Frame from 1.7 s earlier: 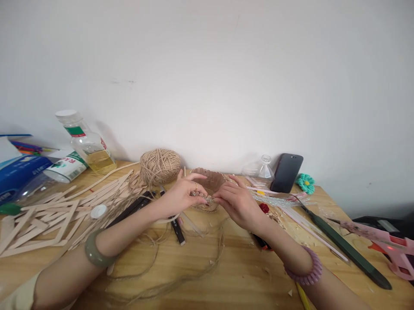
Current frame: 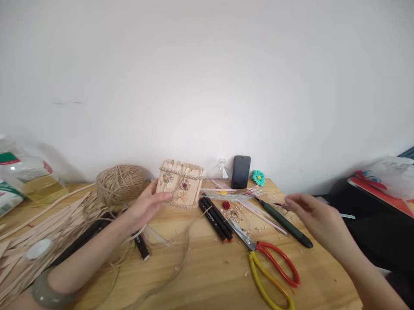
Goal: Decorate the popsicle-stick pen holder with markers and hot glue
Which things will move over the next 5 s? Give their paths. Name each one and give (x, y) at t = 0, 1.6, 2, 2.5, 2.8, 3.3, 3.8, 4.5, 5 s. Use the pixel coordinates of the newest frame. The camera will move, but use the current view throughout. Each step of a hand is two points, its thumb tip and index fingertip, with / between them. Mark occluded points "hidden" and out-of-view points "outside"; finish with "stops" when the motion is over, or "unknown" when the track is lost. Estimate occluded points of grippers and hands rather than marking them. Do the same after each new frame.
popsicle-stick pen holder: (180, 184) (203, 178) (197, 173) (197, 172) (198, 171) (200, 171) (200, 174) (200, 174) (198, 171)
pink hot glue gun: hidden (321, 170) (278, 177) (266, 189) (264, 189) (262, 193) (265, 198) (265, 200) (267, 196)
left hand: (174, 192)/(171, 179) (196, 179)/(195, 174) (195, 186)/(178, 164) (196, 188)/(170, 163) (197, 189)/(172, 165) (199, 187)/(175, 164) (199, 190)/(173, 162) (197, 193)/(173, 163) (197, 187)/(170, 162)
right hand: (285, 200)/(285, 203) (300, 177)/(297, 177) (257, 182)/(253, 178) (249, 191)/(252, 195) (248, 190)/(248, 194) (249, 191)/(247, 192) (251, 195)/(260, 200) (254, 194)/(265, 200) (255, 194)/(263, 198)

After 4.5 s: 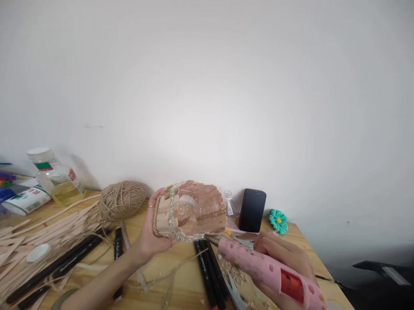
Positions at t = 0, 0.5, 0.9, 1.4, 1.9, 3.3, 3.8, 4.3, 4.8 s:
popsicle-stick pen holder: (190, 210) (187, 207) (200, 220) (224, 232) hidden (230, 252) (230, 252) (230, 250) (230, 233)
pink hot glue gun: (268, 271) (274, 266) (286, 219) (266, 215) hidden (266, 220) (266, 220) (263, 220) (276, 219)
left hand: (178, 237)/(165, 191) (178, 231)/(162, 190) (190, 234)/(180, 207) (216, 242)/(204, 222) (215, 247)/(213, 214) (220, 250)/(225, 251) (219, 248)/(224, 251) (220, 246)/(223, 245) (236, 250)/(237, 242)
right hand: (250, 259)/(265, 276) (253, 259)/(263, 270) (261, 228)/(263, 218) (252, 241)/(242, 200) unknown

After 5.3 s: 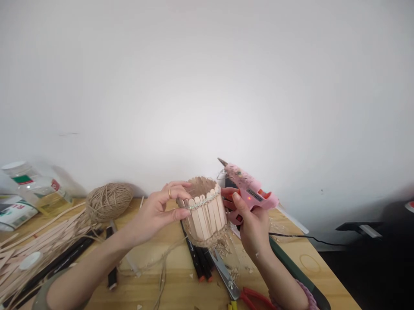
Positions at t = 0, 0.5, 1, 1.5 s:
popsicle-stick pen holder: (204, 212) (209, 224) (205, 232) (207, 211)
pink hot glue gun: (249, 188) (251, 185) (251, 190) (256, 196)
left hand: (190, 209)/(191, 207) (184, 218)/(189, 213) (180, 203)/(185, 198) (193, 214)/(199, 183)
right hand: (234, 191)/(228, 188) (235, 192)/(238, 186) (231, 210)/(233, 184) (224, 204)/(235, 199)

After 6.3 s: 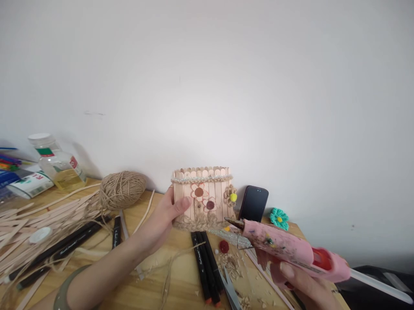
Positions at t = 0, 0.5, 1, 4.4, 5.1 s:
popsicle-stick pen holder: (202, 198) (201, 199) (196, 194) (167, 201) (167, 201)
pink hot glue gun: (292, 251) (310, 251) (330, 252) (348, 303) (338, 291)
left hand: (191, 192)/(193, 179) (187, 188)/(200, 193) (185, 185)/(193, 183) (151, 227)/(149, 201) (150, 228)/(150, 203)
right hand: (274, 256)/(255, 229) (304, 259)/(268, 239) (322, 256)/(279, 223) (330, 308)/outside (324, 301)/(334, 304)

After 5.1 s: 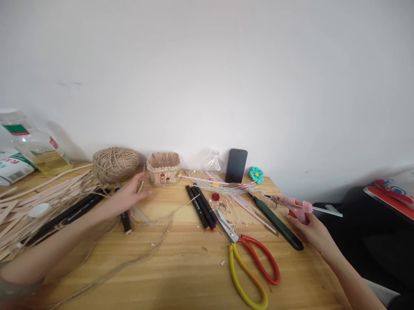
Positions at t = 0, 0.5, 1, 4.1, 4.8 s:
pink hot glue gun: (294, 207) (296, 208) (296, 207) (230, 174) (230, 174)
white paper tissue: hidden hidden hidden (121, 121) (156, 175)
left hand: (153, 190)/(148, 173) (150, 191)/(146, 171) (145, 176)/(147, 161) (120, 124)/(139, 135) (138, 148)/(149, 154)
right hand: (285, 214)/(292, 216) (290, 214)/(295, 212) (302, 225)/(309, 219) (125, 136)/(138, 114) (161, 182)/(158, 186)

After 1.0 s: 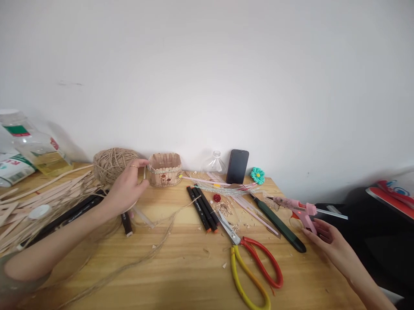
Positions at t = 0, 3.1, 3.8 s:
pink hot glue gun: (299, 209) (233, 177) (233, 177)
white paper tissue: hidden (122, 122) (157, 177)
left hand: (146, 177)/(148, 162) (121, 125)/(140, 136) (139, 149)/(150, 155)
right hand: (304, 227)/(312, 221) (126, 137)/(139, 115) (162, 184)/(159, 187)

